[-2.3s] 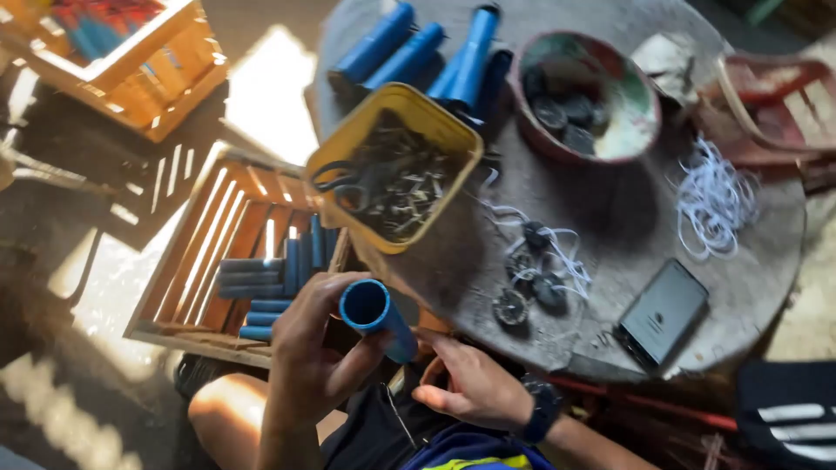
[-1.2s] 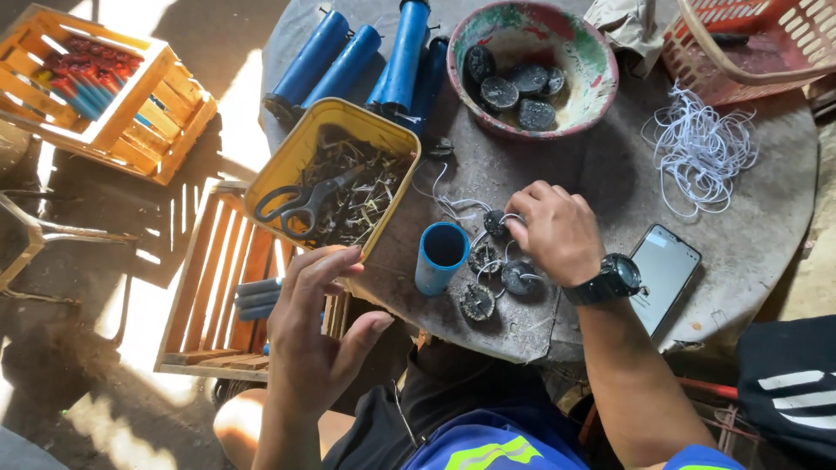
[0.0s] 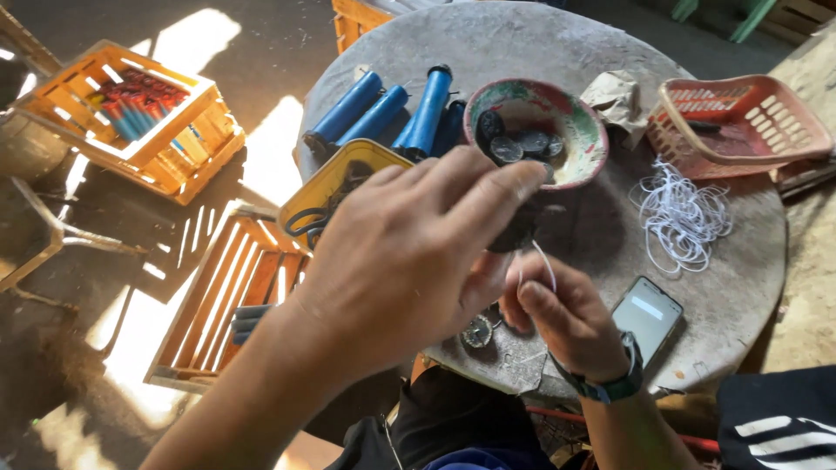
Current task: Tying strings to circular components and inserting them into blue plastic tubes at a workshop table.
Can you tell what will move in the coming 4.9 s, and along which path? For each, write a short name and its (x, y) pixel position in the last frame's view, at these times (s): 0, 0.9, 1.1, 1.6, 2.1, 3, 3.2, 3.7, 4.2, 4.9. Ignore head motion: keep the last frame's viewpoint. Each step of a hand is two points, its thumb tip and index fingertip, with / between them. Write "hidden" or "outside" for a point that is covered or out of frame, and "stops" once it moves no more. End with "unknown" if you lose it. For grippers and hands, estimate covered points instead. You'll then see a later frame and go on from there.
black disc with white string: (516, 225) (472, 273) (475, 277) (480, 276) (484, 275) hidden hidden (484, 284) (577, 239) (494, 211)
left hand: (520, 254)/(530, 166) (443, 268)/(446, 268) (449, 277)/(453, 266) (450, 279)/(452, 263) (457, 281)/(452, 262) (458, 254)/(459, 267) (450, 263)/(453, 255) (447, 328)/(414, 261) (465, 307)/(459, 236) (433, 308)/(422, 255)
right hand: (528, 294)/(507, 294) (439, 322)/(445, 312) (443, 320)/(460, 321) (564, 298)/(563, 266) (495, 318)/(493, 306) (439, 312)/(467, 332) (451, 314)/(456, 300) (530, 264)/(537, 262) (642, 170)/(625, 163) (504, 270)/(508, 268)

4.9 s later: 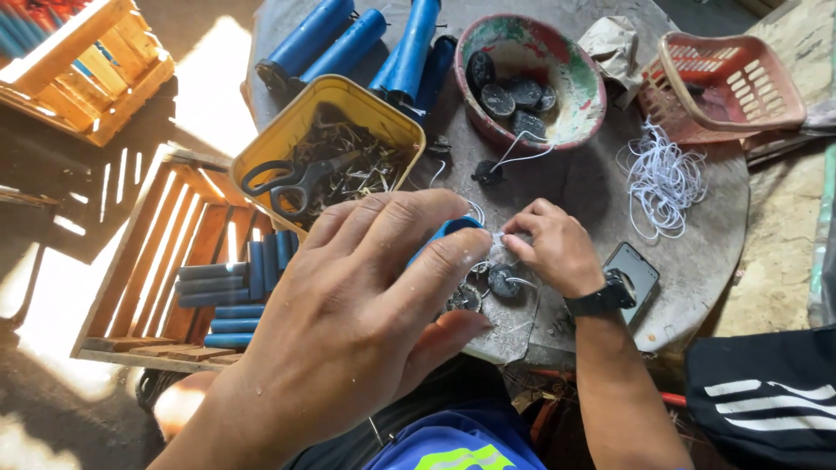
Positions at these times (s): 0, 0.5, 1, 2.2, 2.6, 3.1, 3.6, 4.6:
dark round disc with white string: (504, 281) (484, 315) (455, 364) (466, 249) (489, 263) (491, 218) (478, 233) (465, 228)
left hand: (497, 312)/(479, 242) (569, 351)/(556, 274) (490, 381)/(480, 336) (497, 291)/(514, 222) (493, 304)/(508, 233) (565, 290)/(534, 144) (636, 357)/(581, 130) (533, 267)/(498, 173)
right hand: (505, 239)/(507, 236) (643, 243)/(652, 233) (677, 219)/(677, 209) (451, 302)/(466, 297) (436, 287)/(457, 283) (508, 279)/(509, 276) (511, 218)/(520, 213) (462, 315)/(482, 263)

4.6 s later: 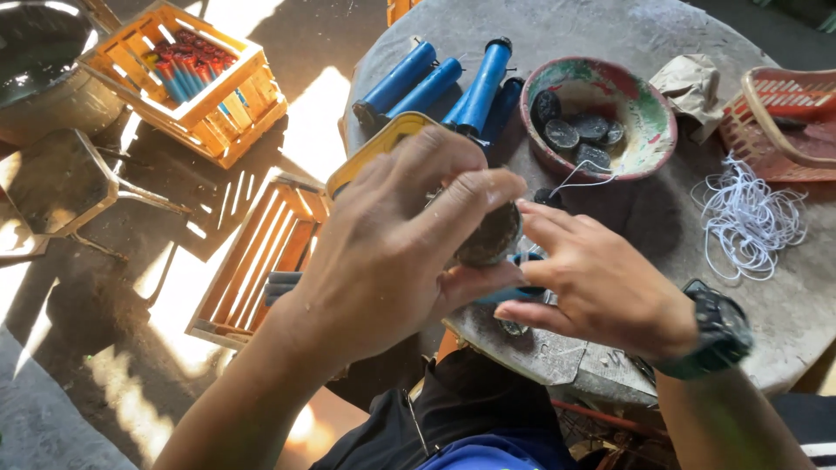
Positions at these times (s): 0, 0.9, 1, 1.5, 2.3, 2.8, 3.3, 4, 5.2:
blue plastic tube: (512, 283) (512, 283) (512, 283) (512, 283) (512, 283) (576, 255) (635, 229) (542, 258) (519, 304)
dark round disc with white string: (486, 230) (518, 218) (533, 204) (569, 190) (533, 244) (525, 249) (610, 172) (593, 193) hidden
left hand: (538, 263)/(509, 189) (567, 271)/(545, 183) (584, 257)/(561, 167) (614, 233)/(581, 161) (552, 284)/(554, 208) (547, 287)/(549, 205) (520, 335)/(510, 284) (501, 305)/(495, 309) (509, 308)/(490, 277)
right hand: (497, 319)/(521, 278) (553, 235)/(556, 188) (545, 235)/(540, 210) (560, 255)/(557, 238) (523, 279)/(566, 223) (517, 284)/(535, 241) (643, 202)/(586, 184) (610, 213)/(573, 198) (530, 308)/(515, 288)

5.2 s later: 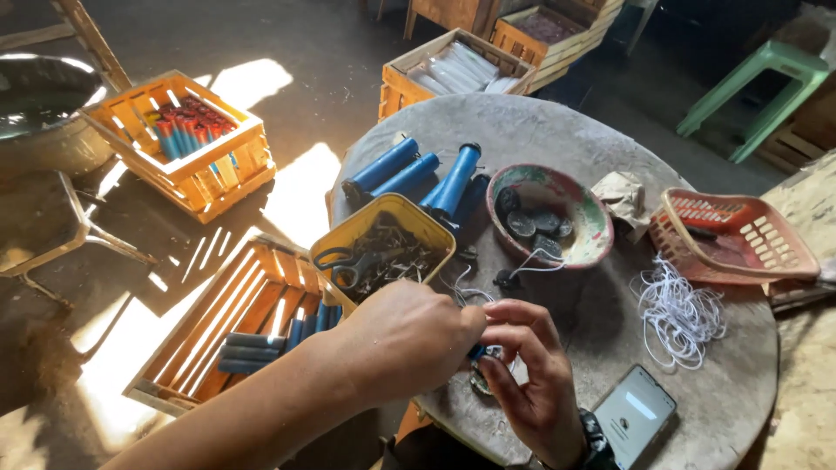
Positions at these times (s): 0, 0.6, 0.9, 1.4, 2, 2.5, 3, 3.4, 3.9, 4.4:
blue plastic tube: (478, 350) (471, 338) (475, 336) (482, 333) (472, 332) (480, 309) (452, 319) (441, 325) (435, 326) (435, 330)
small thin stick: hidden hidden hidden hidden hidden hidden hidden (441, 294) (438, 301) (403, 298)
left hand: (471, 361)/(456, 332) (482, 364)/(468, 344) (490, 369)/(474, 355) (495, 363)/(482, 359) (390, 226)/(389, 232) (377, 218)/(381, 220) (440, 303)/(441, 301) (420, 295)/(420, 296) (420, 309)/(424, 304) (385, 297)/(369, 307)
right hand: (487, 358)/(476, 341) (484, 361)/(471, 358) (495, 372)/(482, 374) (488, 373)/(488, 372) (497, 359)/(504, 362) (505, 324)/(502, 332) (466, 331)/(468, 335) (462, 337)/(462, 341) (455, 340)/(458, 347) (468, 339)/(469, 346)

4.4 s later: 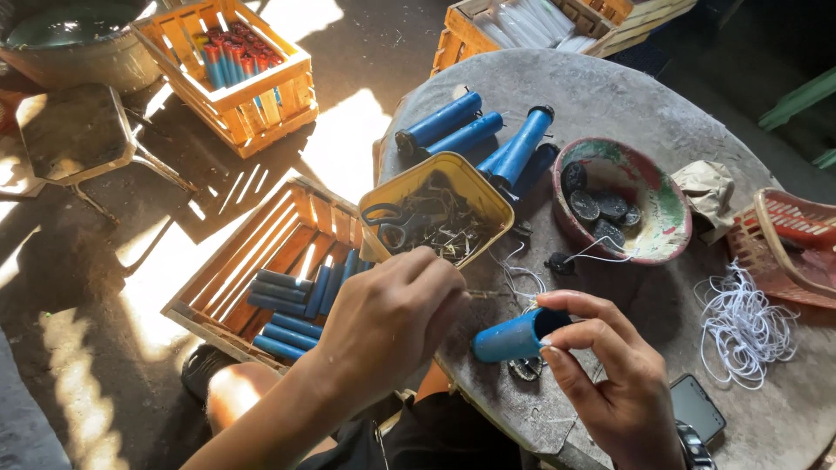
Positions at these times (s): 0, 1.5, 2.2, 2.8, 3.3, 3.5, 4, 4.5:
blue plastic tube: (519, 336) hidden hidden hidden hidden hidden (541, 335) (532, 341)
small thin stick: (486, 294) hidden hidden hidden hidden hidden hidden (529, 329)
left hand: (467, 290)/(444, 297) (540, 340)/(543, 343) (538, 347)/(544, 343) (543, 348)/(542, 352) (545, 334)/(541, 336) (542, 326)/(535, 329) (539, 318)/(501, 328) (526, 317)/(502, 336)
right hand: (549, 349)/(549, 355) (554, 334)/(547, 331) (553, 338)/(549, 334) (551, 335)/(551, 335) (554, 322)/(554, 326) (555, 317)/(551, 325) (547, 316)/(545, 324) (563, 314)/(548, 288)

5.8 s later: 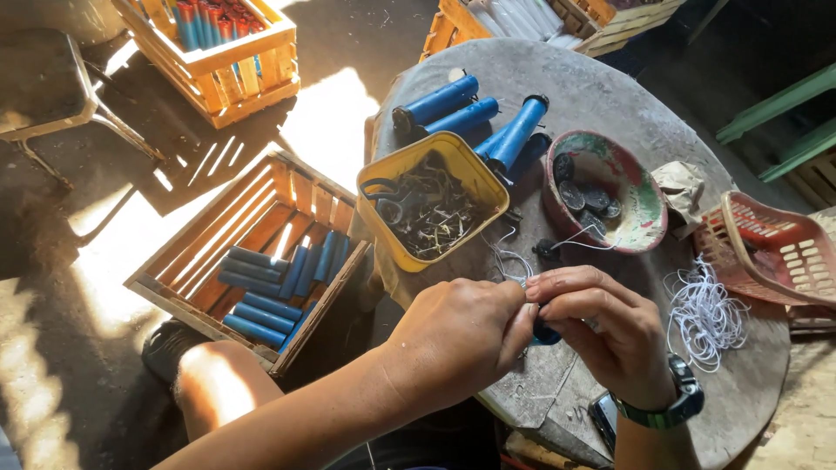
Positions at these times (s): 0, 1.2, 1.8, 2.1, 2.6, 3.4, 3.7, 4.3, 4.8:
small thin stick: hidden (531, 297) (517, 324) (515, 331) hidden hidden hidden hidden hidden
left hand: (536, 310)/(515, 316) (526, 298)/(499, 313) (507, 286)/(481, 300) (502, 296)/(477, 315) (507, 302)/(486, 318) (509, 309)/(485, 323) (504, 311)/(482, 326) (509, 314)/(490, 323) (503, 307)/(483, 326)
right hand: (554, 318)/(543, 318) (546, 297)/(547, 296) (533, 320)/(534, 323) (527, 324)/(524, 322) (539, 334)/(521, 326) (558, 325)/(525, 318) (546, 331)/(527, 336) (532, 334)/(515, 338) (530, 325)/(517, 330)

